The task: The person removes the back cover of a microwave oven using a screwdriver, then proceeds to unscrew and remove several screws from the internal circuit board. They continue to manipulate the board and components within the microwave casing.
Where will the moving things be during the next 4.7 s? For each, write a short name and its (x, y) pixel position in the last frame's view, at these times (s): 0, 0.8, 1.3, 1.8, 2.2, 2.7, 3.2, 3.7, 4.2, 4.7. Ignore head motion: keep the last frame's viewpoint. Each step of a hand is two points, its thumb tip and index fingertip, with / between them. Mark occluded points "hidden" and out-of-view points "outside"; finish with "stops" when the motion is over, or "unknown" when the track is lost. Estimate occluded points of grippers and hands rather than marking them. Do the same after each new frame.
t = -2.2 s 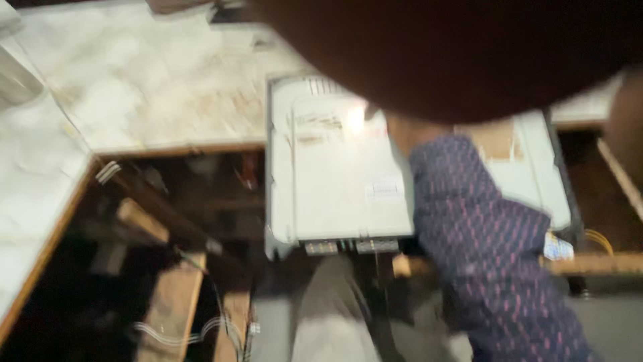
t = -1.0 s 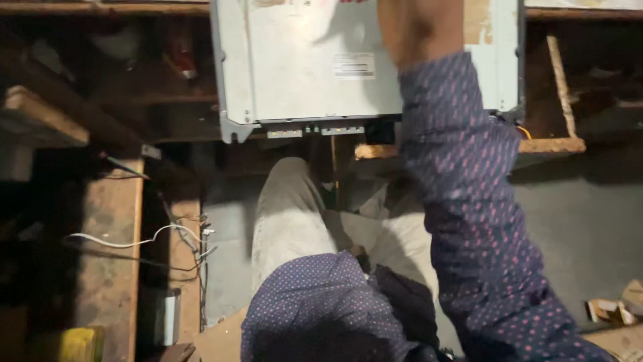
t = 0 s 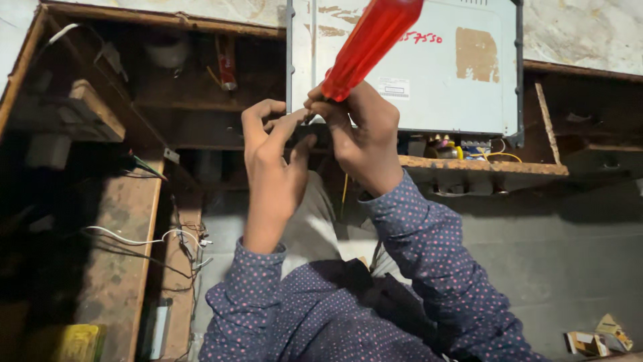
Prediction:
red-handled screwdriver: (347, 72) (332, 38) (311, 65) (327, 40) (326, 35) (291, 26) (317, 23) (327, 34) (328, 40) outside
left hand: (308, 143)/(303, 115) (312, 96)/(285, 96) (319, 91)/(316, 119) (314, 93)/(297, 75) (317, 77)/(314, 67) (304, 78)/(299, 74) (317, 75)/(301, 74) (314, 101)/(305, 90) (293, 113)/(287, 103) (290, 95)/(279, 88)
right hand: (325, 103)/(323, 88) outside outside/(314, 15) outside outside outside (319, 56)/(329, 20) (320, 69)/(333, 33) (316, 86)/(328, 59) outside

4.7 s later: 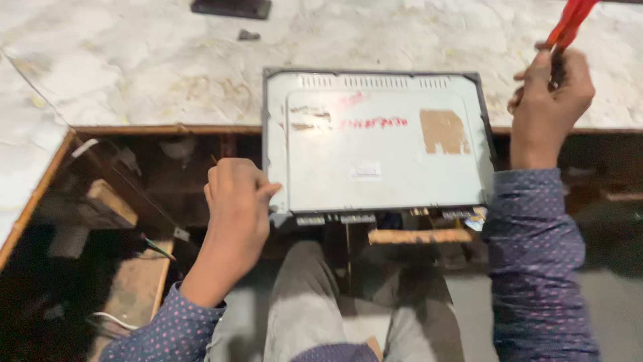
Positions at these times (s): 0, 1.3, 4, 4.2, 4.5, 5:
red-handled screwdriver: (561, 38) (474, 76) stops
light grey metal cover panel: (376, 139) (376, 139) (387, 75) (389, 79) (403, 89) (401, 66)
dark grey casing with circuit board: (376, 146) (376, 146) (382, 46) (385, 45) (401, 58) (409, 34)
left hand: (273, 185)/(262, 179) outside (287, 57)/(229, 12) (284, 62)/(227, 15) (299, 62)/(242, 32) (298, 20)/(255, 16)

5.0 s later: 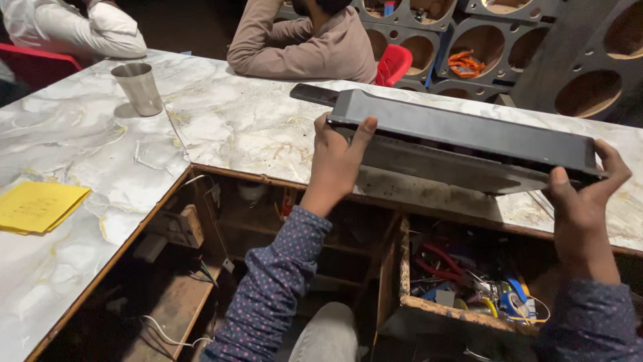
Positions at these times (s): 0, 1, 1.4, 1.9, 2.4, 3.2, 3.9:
light grey metal cover panel: (452, 166) (444, 144) (428, 241) outside outside outside (642, 228)
dark grey casing with circuit board: (462, 143) (456, 116) (438, 129) (436, 128) (440, 136) (465, 229) (419, 250)
left hand: (374, 125)/(341, 114) (351, 84)/(366, 54) (347, 78)/(352, 53) (345, 85)/(348, 87) (340, 101)/(344, 96) (358, 170)/(370, 153) (352, 173)/(327, 166)
right hand: (556, 175)/(597, 150) (543, 153)/(572, 139) (589, 305)/(586, 295) outside outside (632, 309)/outside (533, 249)/(537, 243)

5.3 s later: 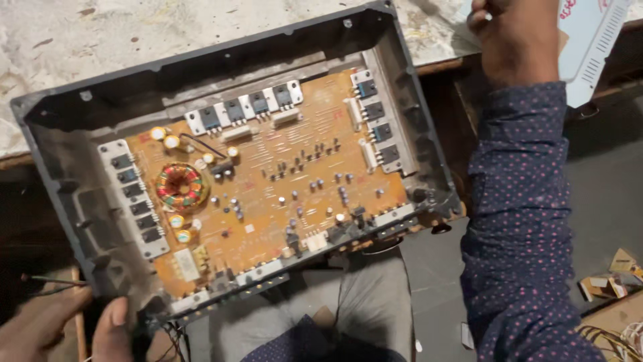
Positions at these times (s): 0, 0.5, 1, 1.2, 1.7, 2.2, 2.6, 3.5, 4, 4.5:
dark grey casing with circuit board: (241, 171) (263, 170) (250, 171) stops
left hand: (135, 288)/(113, 270) (277, 51)/(289, 30) (275, 15)/outside (287, 25)/(279, 11) (276, 33)/(274, 21) (307, 75)/(303, 55) (316, 60)/(313, 57) (314, 69)/(319, 64) (322, 69)/(326, 42) (331, 39)/(331, 21)

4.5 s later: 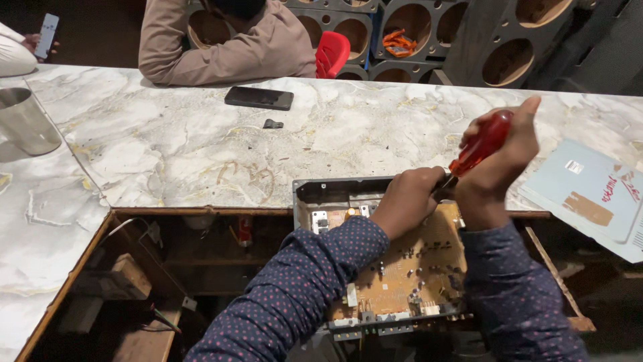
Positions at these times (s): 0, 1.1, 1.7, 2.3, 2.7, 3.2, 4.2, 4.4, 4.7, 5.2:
red-handled screwdriver: (466, 161) (469, 166) (471, 162) (484, 168) (474, 154) (539, 154) (407, 165) (402, 164) (400, 163) (405, 170)
left hand: (441, 192)/(442, 183) (436, 191)/(443, 178) (434, 195)/(436, 183) (429, 206)/(429, 189) (430, 201)/(429, 186) (429, 200)/(437, 188) (366, 142)/(354, 131) (341, 143)/(335, 132) (308, 141)/(306, 137) (353, 149)/(356, 145)
right hand: (546, 108)/(494, 122) (441, 175)/(464, 160) (446, 180)/(456, 173) (443, 184)/(467, 171) (445, 179)/(462, 158) (485, 165)/(500, 161) (381, 181)/(389, 174) (380, 182)/(388, 178) (380, 184)/(389, 181) (385, 187)/(395, 182)

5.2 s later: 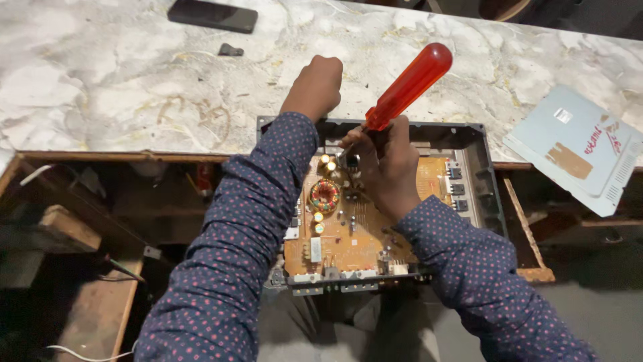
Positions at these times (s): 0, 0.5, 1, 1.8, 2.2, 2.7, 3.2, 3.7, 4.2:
red-handled screwdriver: (384, 111) (387, 109) (364, 100) (355, 116) (374, 107) (372, 94) (384, 88) (378, 70) (368, 60)
left hand: (327, 85)/(331, 81) (329, 81)/(332, 65) (333, 129)/(340, 117) (347, 142)/(352, 137) (348, 143)/(352, 137) (353, 133)/(361, 117) (368, 110)/(372, 102) (375, 98)/(368, 94) (356, 98)/(356, 91)
right hand: (360, 130)/(372, 125) (360, 127)/(374, 122) (342, 126)/(362, 120) (400, 6)/(363, 70) outside/(401, 64) outside/(394, 61) (418, 52)/(389, 55) outside/(399, 20) (363, 101)/(375, 92)

